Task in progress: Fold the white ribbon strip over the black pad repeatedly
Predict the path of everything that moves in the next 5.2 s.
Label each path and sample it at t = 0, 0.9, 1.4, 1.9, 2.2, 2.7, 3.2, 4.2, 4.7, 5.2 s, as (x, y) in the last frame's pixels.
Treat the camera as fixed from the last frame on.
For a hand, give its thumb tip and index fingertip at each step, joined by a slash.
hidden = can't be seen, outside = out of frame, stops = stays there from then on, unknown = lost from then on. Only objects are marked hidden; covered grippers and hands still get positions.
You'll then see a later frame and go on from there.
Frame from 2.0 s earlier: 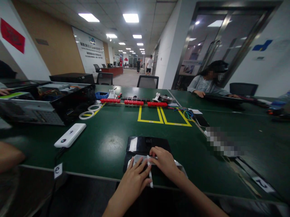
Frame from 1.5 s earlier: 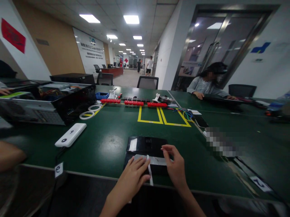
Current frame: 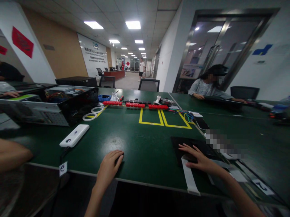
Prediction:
black rectangular pad: (196, 154) (198, 153) (198, 153) (198, 153) (198, 153) (198, 153) (184, 156) (146, 154) stops
white ribbon strip: (202, 161) (203, 160) (205, 163) (215, 141) (217, 143) (216, 143) (216, 143) (216, 142) (218, 143) (197, 148)
left hand: (122, 156)/(124, 153) (122, 156)/(124, 153) (122, 156)/(124, 154) (122, 157)/(124, 154) (122, 156)/(124, 153) (122, 157)/(124, 153) (122, 157)/(124, 153) (131, 172)/(132, 151) (132, 172)/(133, 151) (131, 167)/(130, 148)
right hand: (186, 163)/(178, 148) (220, 171)/(217, 164) (227, 172)/(224, 167) (235, 157)/(233, 158) (229, 156)/(237, 153) (222, 161)/(222, 161) (203, 161)/(203, 164) (224, 146)/(231, 149) (231, 151)/(235, 154) unknown

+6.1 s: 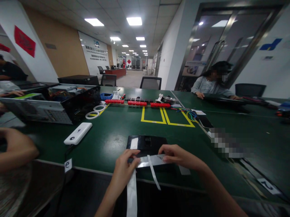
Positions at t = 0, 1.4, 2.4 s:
left hand: (138, 159)/(140, 154) (148, 175)/(150, 161) (125, 149)/(127, 143)
right hand: (162, 162)/(160, 158) (159, 158)/(160, 155) (139, 153)/(138, 145)

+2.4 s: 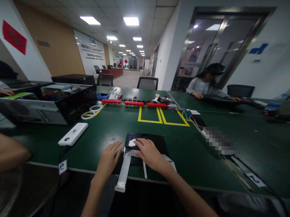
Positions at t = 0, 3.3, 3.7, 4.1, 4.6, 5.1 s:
black rectangular pad: (146, 149) (195, 149) (185, 147) (167, 152) (143, 152) (142, 151)
white ribbon strip: (145, 156) (207, 135) (196, 130) (179, 130) (163, 137) (166, 126)
left hand: (121, 149)/(124, 143) (121, 151)/(123, 147) (121, 151)/(123, 148) (121, 151)/(123, 148) (128, 171)/(130, 151) (126, 157)/(127, 143)
right hand: (136, 152)/(134, 145) (222, 152)/(220, 151) (208, 145)/(205, 147) (190, 146)/(189, 147) (166, 149)/(170, 149) (181, 139)/(185, 141)

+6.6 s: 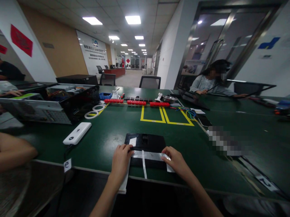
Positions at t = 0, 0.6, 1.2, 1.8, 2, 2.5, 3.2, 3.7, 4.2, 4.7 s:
black rectangular pad: (145, 150) (145, 150) (145, 150) (146, 152) (150, 151) (192, 150) (199, 151) stops
white ribbon strip: (145, 155) (145, 156) (145, 159) (146, 159) (151, 157) (195, 155) (203, 157) (205, 157) (239, 136) (221, 141)
left hand: (132, 150)/(133, 147) (149, 173)/(147, 157) (149, 172)/(148, 156) (121, 151)/(123, 147) stops
right hand: (163, 157)/(162, 156) (163, 157)/(163, 155) (163, 146)/(163, 143) (133, 165)/(129, 153) (141, 164)/(135, 152) (189, 162)/(183, 146) (208, 160)/(206, 152) (214, 161)/(223, 161) (247, 155)/(248, 154) (230, 155)/(232, 150)

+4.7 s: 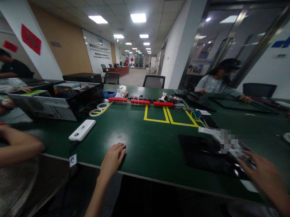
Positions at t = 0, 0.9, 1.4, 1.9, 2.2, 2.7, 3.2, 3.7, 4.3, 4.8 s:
black rectangular pad: (204, 153) (159, 153) stops
white ribbon strip: (229, 143) (237, 152) (235, 152) (234, 150) (205, 142) (166, 174) (157, 155) (157, 157) (159, 157) (160, 159)
left hand: (125, 150)/(126, 146) (132, 156)/(133, 147) (139, 163)/(141, 151) (139, 163)/(141, 151) (135, 156)/(137, 146) (145, 166)/(150, 164) (143, 152)/(143, 150) (155, 167)/(157, 155) (162, 182)/(160, 158) (126, 150)/(128, 145)
right hand: (237, 158)/(239, 154) (154, 157)/(152, 145) (233, 153)/(241, 153) (240, 154)/(236, 155) (210, 153)/(212, 148) (180, 174)/(177, 170) (165, 157)/(163, 155) (165, 156)/(165, 154) (166, 146)/(164, 147) (136, 159)/(134, 146)

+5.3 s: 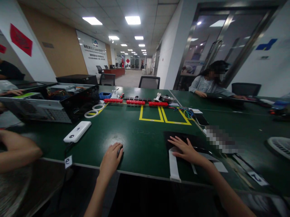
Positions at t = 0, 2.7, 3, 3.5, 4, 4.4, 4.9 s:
black rectangular pad: (188, 148) hidden (163, 151) (149, 151) stops
white ribbon strip: (191, 154) (212, 146) (212, 146) (212, 146) (208, 138) (204, 131) (149, 165)
left hand: (122, 149)/(124, 145) (122, 149)/(124, 145) (123, 150)/(124, 145) (135, 167)/(137, 153) (135, 166)/(137, 153) (123, 156)/(128, 150) (132, 167)/(133, 158)

